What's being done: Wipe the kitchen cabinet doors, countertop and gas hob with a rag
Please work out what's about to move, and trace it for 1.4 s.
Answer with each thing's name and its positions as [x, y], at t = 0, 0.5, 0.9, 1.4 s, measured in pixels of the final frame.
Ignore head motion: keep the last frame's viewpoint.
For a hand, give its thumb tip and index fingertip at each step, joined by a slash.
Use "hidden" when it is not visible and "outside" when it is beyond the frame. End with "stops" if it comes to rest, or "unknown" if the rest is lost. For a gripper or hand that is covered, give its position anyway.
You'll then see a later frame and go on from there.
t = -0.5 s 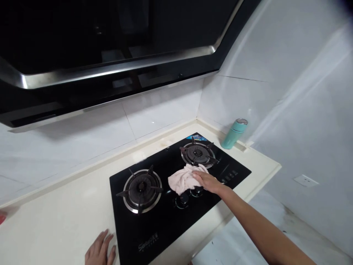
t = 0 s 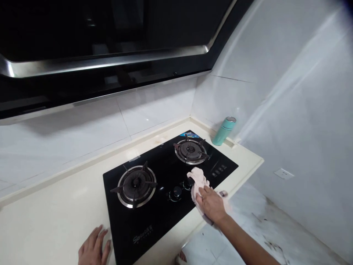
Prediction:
pale pink rag: [202, 190] [186, 222] [211, 184] [194, 174]
right hand: [197, 194]/[197, 193] [188, 207]/[187, 217] [209, 183]/[213, 177] [196, 175]/[190, 174]

